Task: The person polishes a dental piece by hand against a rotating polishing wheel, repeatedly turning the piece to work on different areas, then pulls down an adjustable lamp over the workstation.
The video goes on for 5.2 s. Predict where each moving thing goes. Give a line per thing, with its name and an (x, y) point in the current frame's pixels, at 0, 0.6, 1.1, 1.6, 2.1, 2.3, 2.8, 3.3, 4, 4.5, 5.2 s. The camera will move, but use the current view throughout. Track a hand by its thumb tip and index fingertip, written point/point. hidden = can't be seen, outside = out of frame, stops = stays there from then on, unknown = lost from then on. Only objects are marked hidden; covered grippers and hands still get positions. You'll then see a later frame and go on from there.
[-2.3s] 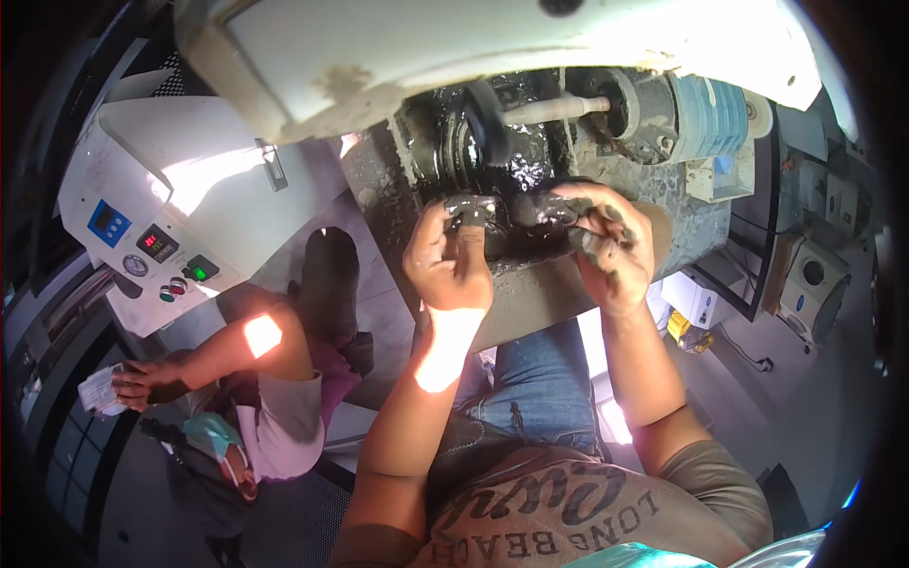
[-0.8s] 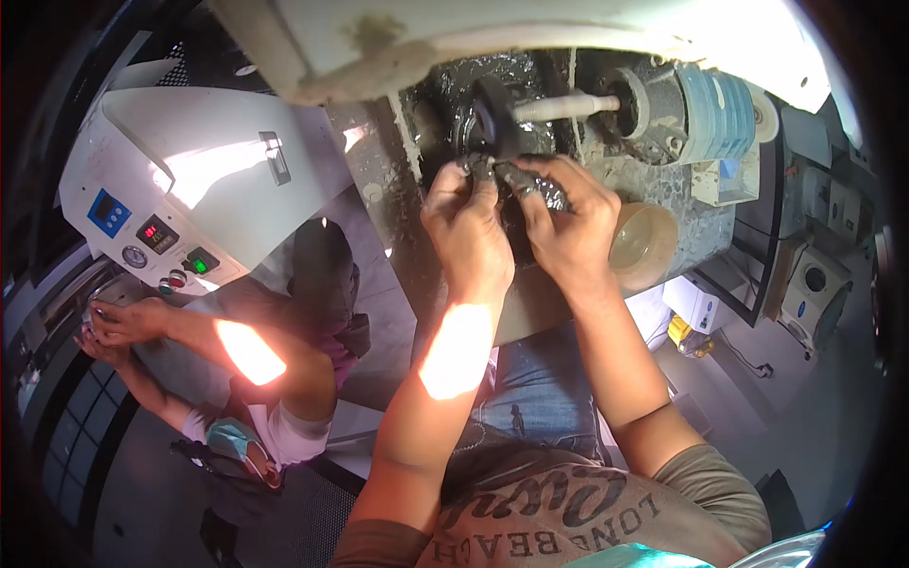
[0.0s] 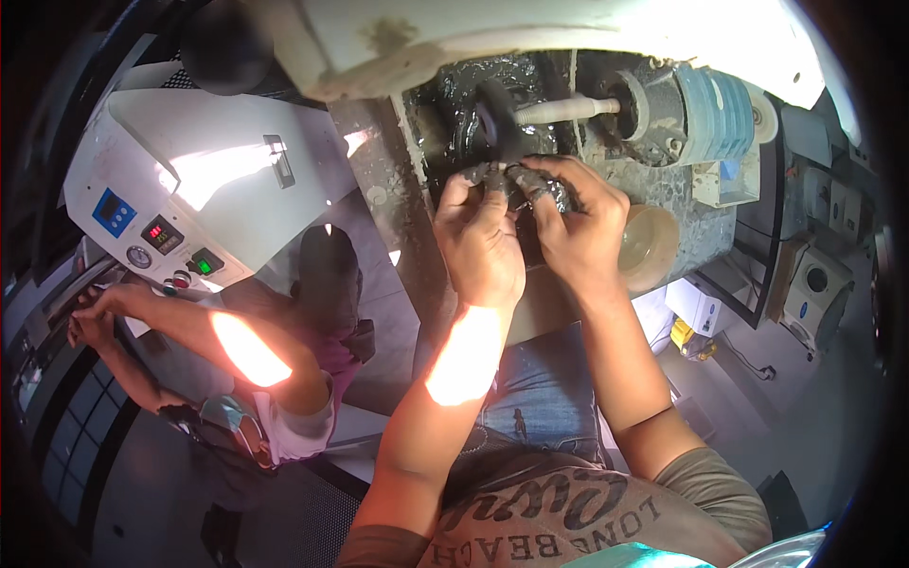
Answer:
slurry-covered dental piece: (498, 177) (497, 179) (480, 201) (471, 250) (468, 244) (471, 238) (466, 223) (481, 209) (508, 201) (507, 185) (507, 196)
left hand: (494, 183)/(493, 165) (501, 181)/(494, 167) (475, 203)/(465, 186) (475, 262)/(451, 240) (470, 264)/(442, 234) (469, 261)/(436, 230) (456, 240)/(443, 218) (474, 223)/(467, 200) (492, 205)/(488, 194) (485, 187)/(475, 188) (488, 204)/(484, 180)
right hand: (542, 188)/(531, 162) (542, 190)/(531, 166) (543, 204)/(531, 179) (480, 112)/(489, 81) (502, 156)/(512, 119) (527, 176)/(524, 143) (535, 195)/(531, 175) (546, 209)/(532, 188) (543, 211)/(529, 172) (537, 184)/(525, 160) (521, 199)/(509, 173)

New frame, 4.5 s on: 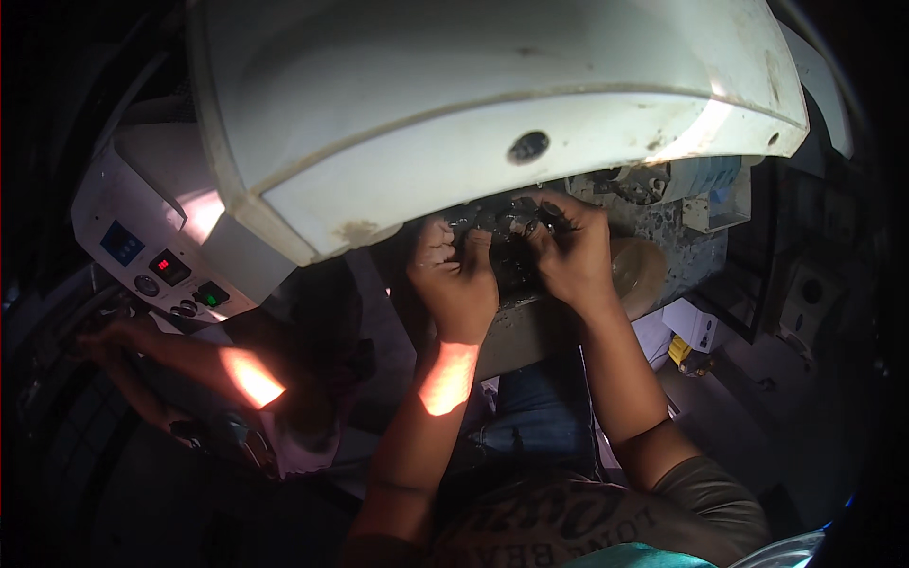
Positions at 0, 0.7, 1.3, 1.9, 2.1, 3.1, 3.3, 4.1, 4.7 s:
slurry-covered dental piece: (498, 224) (498, 234) (499, 226) (497, 214) (497, 216) (499, 244) (509, 246) (503, 253) (497, 246)
left hand: (478, 226)/(468, 227) (481, 241)/(477, 219) (489, 227)/(479, 221) (486, 224)/(470, 221) (490, 219)/(472, 209) (483, 229)/(480, 224) (493, 228)/(489, 228) (484, 233)/(480, 226) (471, 237)/(466, 226)
right hand: (527, 223)/(515, 199) (511, 237)/(500, 212) (511, 217)/(513, 196) (504, 215)/(499, 199) (506, 206)/(500, 190) (504, 213)/(502, 198) (515, 214)/(512, 197) (510, 217)/(507, 205) (506, 230)/(497, 204)

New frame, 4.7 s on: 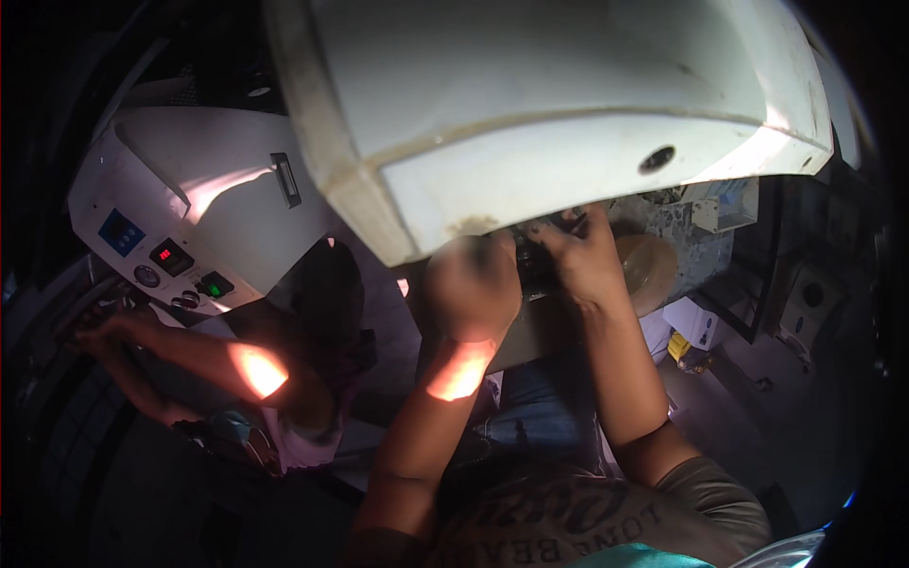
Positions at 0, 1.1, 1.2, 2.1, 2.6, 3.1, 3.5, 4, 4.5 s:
slurry-covered dental piece: (517, 237) (518, 222) (520, 222) (522, 242) (527, 242) stops
left hand: (491, 227)/(486, 216) (506, 228)/(492, 230) (508, 225)/(494, 228) (494, 217)/(497, 216) (495, 217)/(497, 209) (502, 213)/(503, 220) (495, 225)/(495, 224) (506, 219)/(506, 223) (504, 219)/(507, 226)

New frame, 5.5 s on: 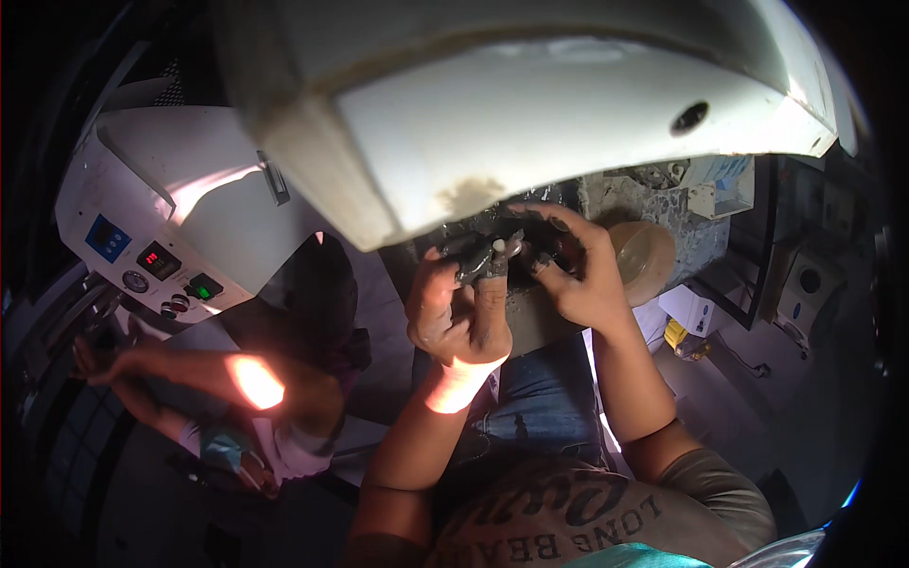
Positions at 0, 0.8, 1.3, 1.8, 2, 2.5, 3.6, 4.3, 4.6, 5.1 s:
slurry-covered dental piece: (487, 256) (484, 267) (484, 268) (485, 268) (485, 258) (506, 246) (506, 205) (512, 206) stops
left hand: (483, 264)/(470, 243) (494, 267)/(480, 260) (489, 268)/(479, 265) (490, 264)/(481, 269) (487, 260)/(481, 252) (498, 245)/(493, 217) (491, 196)/(486, 194) (494, 198)/(491, 196) (490, 197)/(488, 202) (489, 202)/(486, 204)
right hand: (530, 255)/(517, 205) (502, 244)/(517, 181) (507, 269)/(519, 236) (506, 278)/(523, 261) (517, 266)/(524, 253) (534, 265)/(530, 236) (543, 208)/(529, 178) (548, 207)/(536, 183) (549, 210)/(538, 186) (549, 216)/(537, 190)

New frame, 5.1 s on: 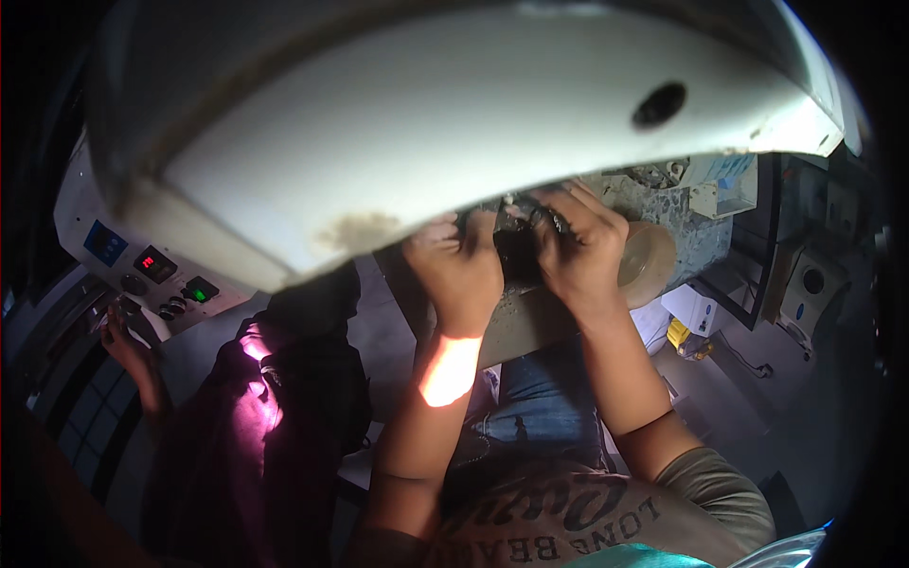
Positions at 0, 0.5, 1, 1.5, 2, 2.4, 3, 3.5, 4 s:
slurry-covered dental piece: (508, 210) (507, 211) (501, 206) (482, 216) (485, 287) (511, 300) (463, 185) hidden hidden
left hand: (485, 202)/(481, 204) (485, 202)/(477, 216) (485, 197)/(486, 196) (474, 218)/(470, 210) (483, 284)/(460, 284) (511, 308)/(493, 299) (432, 169)/(449, 153) (351, 85)/(360, 72) (339, 119)/(343, 106)
right hand: (546, 217)/(534, 190) (547, 209)/(537, 184) (545, 212)/(533, 187) (534, 228)/(533, 197) (518, 344)/(530, 289) (559, 335)/(562, 296) (721, 349)/(742, 317) (741, 286)/(747, 271) (696, 217)/(696, 195)

